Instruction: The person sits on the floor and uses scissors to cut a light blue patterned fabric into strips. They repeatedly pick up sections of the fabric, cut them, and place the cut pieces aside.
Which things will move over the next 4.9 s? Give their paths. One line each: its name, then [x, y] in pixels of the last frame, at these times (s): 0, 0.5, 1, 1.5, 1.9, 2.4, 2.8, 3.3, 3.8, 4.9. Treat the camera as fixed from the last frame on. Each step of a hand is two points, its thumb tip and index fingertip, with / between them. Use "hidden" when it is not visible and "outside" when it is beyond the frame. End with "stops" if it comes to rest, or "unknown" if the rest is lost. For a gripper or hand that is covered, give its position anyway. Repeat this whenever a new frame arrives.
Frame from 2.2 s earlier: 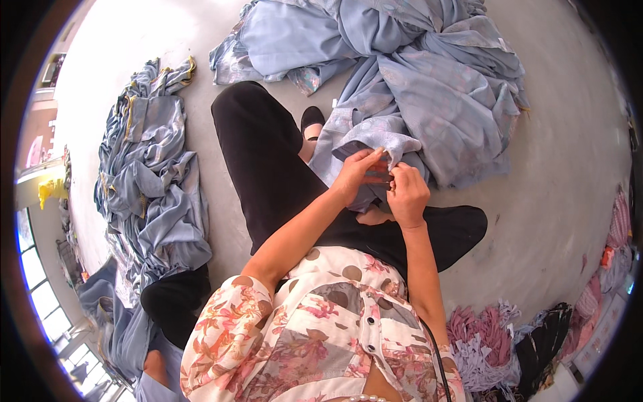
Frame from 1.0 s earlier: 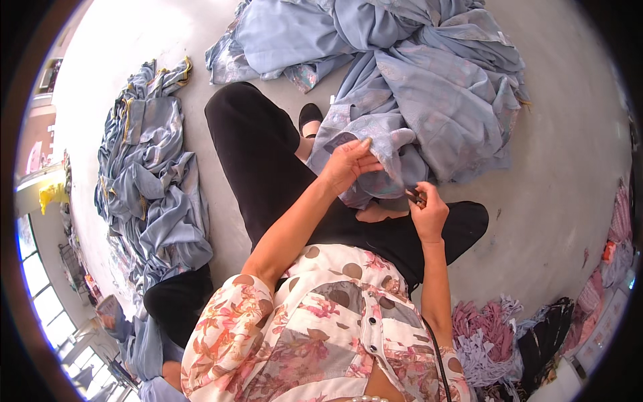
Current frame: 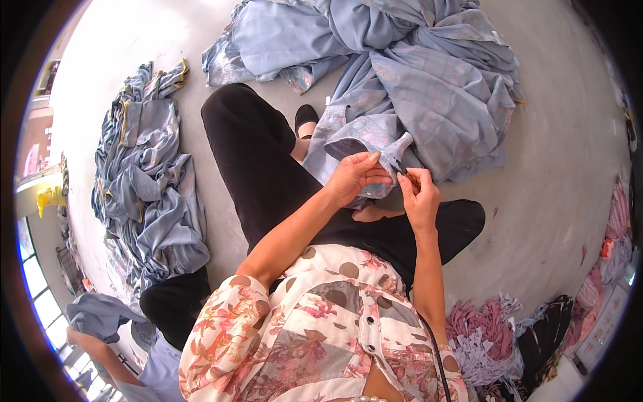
small black thread scissors: [404, 172] [403, 172] [416, 177] [410, 180] [402, 178] [408, 185] [426, 187] [423, 190] [404, 180] [406, 186]
left hand: [374, 153]/[384, 161] [374, 153]/[383, 162] [373, 154]/[381, 163] [378, 161]/[386, 171] [388, 179]/[386, 185] [387, 183]/[386, 182] [390, 183]/[388, 183] [390, 184]/[391, 183] [382, 193]/[389, 189] [386, 196]/[389, 194]
right hand: [401, 176]/[409, 172] [399, 175]/[408, 171] [412, 176]/[417, 174] [404, 181]/[413, 176] [402, 182]/[410, 180] [406, 187]/[413, 186] [422, 182]/[424, 185] [413, 185]/[419, 184] [402, 184]/[411, 185] [399, 184]/[405, 183]

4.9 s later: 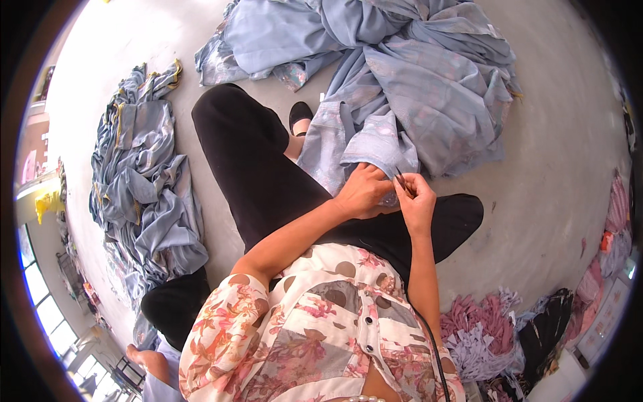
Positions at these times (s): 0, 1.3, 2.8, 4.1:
light blue patterned garment: [377, 138] [380, 138] [380, 143] [392, 148]
small black thread scissors: [403, 183] [425, 173] [420, 190] [438, 206]
left hand: [383, 193]/[386, 191] [392, 183]/[389, 174] [383, 184]/[389, 173] [400, 181]/[400, 169]
right hand: [396, 181]/[402, 179] [420, 179]/[421, 180] [413, 184]/[416, 184] [430, 203]/[437, 199]

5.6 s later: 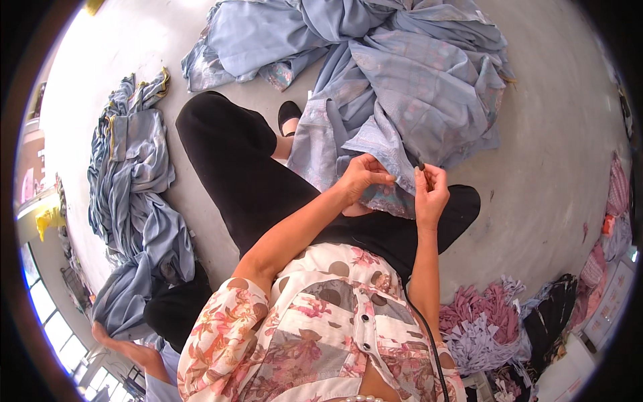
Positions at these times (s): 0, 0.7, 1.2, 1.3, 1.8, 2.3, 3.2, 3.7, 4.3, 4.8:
small black thread scissors: [423, 170] [410, 172] [409, 179] [408, 178] [400, 169] [409, 173] [397, 170] [414, 172] [397, 166] [403, 173]
left hand: [390, 179]/[390, 164] [389, 180]/[390, 161] [380, 150]/[383, 161] [379, 151]/[383, 162] [385, 166]/[388, 175] [383, 166]/[386, 176] [384, 172]/[386, 179] [384, 170]/[387, 178] [382, 172]/[387, 175] [373, 158]/[377, 171]
right hand: [417, 170]/[424, 168] [405, 172]/[414, 169] [401, 180]/[409, 176] [403, 177]/[409, 174] [399, 172]/[406, 173] [407, 175]/[413, 173] [396, 173]/[403, 173] [402, 169]/[409, 162] [387, 166]/[391, 163] [393, 165]/[392, 170]

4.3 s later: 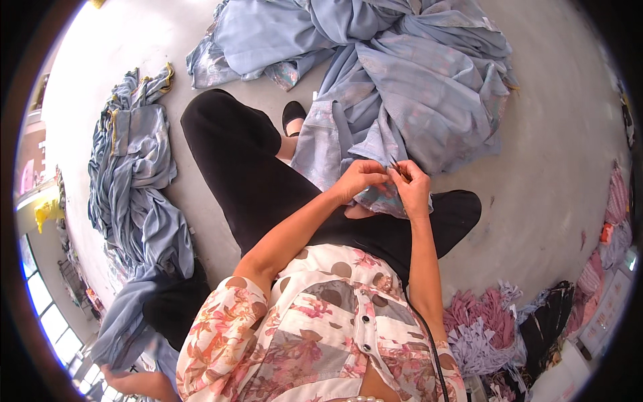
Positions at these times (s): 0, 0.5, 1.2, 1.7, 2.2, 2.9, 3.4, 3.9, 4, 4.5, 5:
light blue patterned garment: [381, 139] [379, 139] [379, 138] [379, 138] [379, 138] [379, 137] [380, 138] [380, 136] [380, 135] [378, 136] [397, 142]
small black thread scissors: [400, 170] [405, 177] [418, 164] [404, 179] [397, 169] [414, 167] [400, 169] [404, 169] [414, 168] [409, 177] [452, 196]
left hand: [385, 176]/[389, 178] [376, 161]/[379, 174] [381, 161]/[383, 174] [378, 157]/[379, 171] [380, 160]/[381, 175] [383, 163]/[385, 176] [383, 167]/[386, 176] [379, 159]/[383, 171] [379, 159]/[383, 171] [387, 164]/[392, 168] [364, 143]/[377, 146]
right hand: [390, 169]/[393, 166] [395, 169]/[395, 174] [411, 158]/[409, 163] [400, 177]/[408, 179] [395, 169]/[402, 170] [409, 164]/[408, 166] [395, 164]/[400, 167] [397, 168]/[402, 167] [405, 161]/[408, 164] [404, 172]/[409, 165] [446, 186]/[448, 186]

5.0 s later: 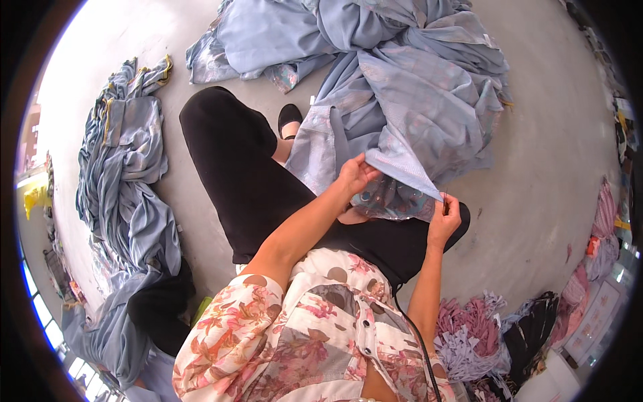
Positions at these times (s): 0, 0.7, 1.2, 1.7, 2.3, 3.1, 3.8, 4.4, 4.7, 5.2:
light blue patterned garment: [394, 151] [397, 137] [394, 139] [390, 136] [390, 136] [388, 136] [382, 139] stops
small black thread scissors: [444, 206] [453, 213] [443, 196] [407, 173] [405, 171] [434, 171] [404, 200] [397, 188] stops
left hand: [361, 150]/[373, 154] [389, 148]/[393, 153] [396, 169]/[395, 158] [392, 166]/[391, 155] [391, 167]/[391, 154] [390, 170]/[388, 158] [373, 154]/[373, 139] stops
right hand: [439, 197]/[441, 197] [447, 207]/[450, 207] [437, 199]/[447, 192] [406, 176]/[411, 176] [403, 173]/[408, 174] [425, 160]/[425, 163] [397, 193]/[397, 194] [389, 180]/[390, 181] stops

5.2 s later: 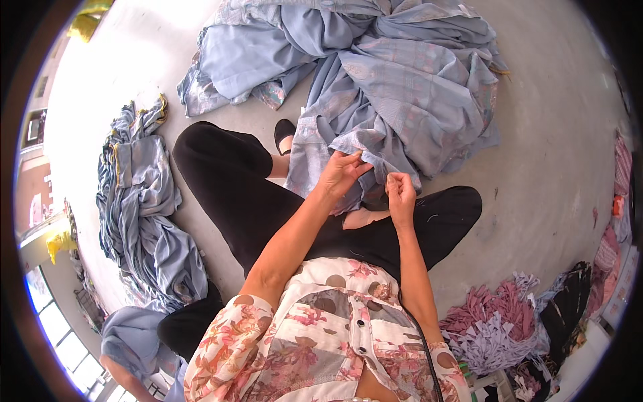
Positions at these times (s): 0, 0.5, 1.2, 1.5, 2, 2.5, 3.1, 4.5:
small black thread scissors: [398, 183] [409, 169] [397, 177] [402, 182] [392, 179] [387, 180] [383, 168] [392, 173]
left hand: [359, 153]/[358, 140] [357, 153]/[356, 138] [358, 152]/[357, 137] [356, 151]/[356, 136] [354, 149]/[354, 137] [352, 151]/[351, 141] [376, 174]/[373, 159] [381, 183]/[381, 168]
right hand: [388, 177]/[388, 179] [408, 170]/[403, 172] [386, 169]/[390, 171] [391, 175]/[392, 179] [381, 173]/[384, 176] [378, 171]/[380, 175] [380, 173]/[390, 168] [389, 172]/[396, 173]

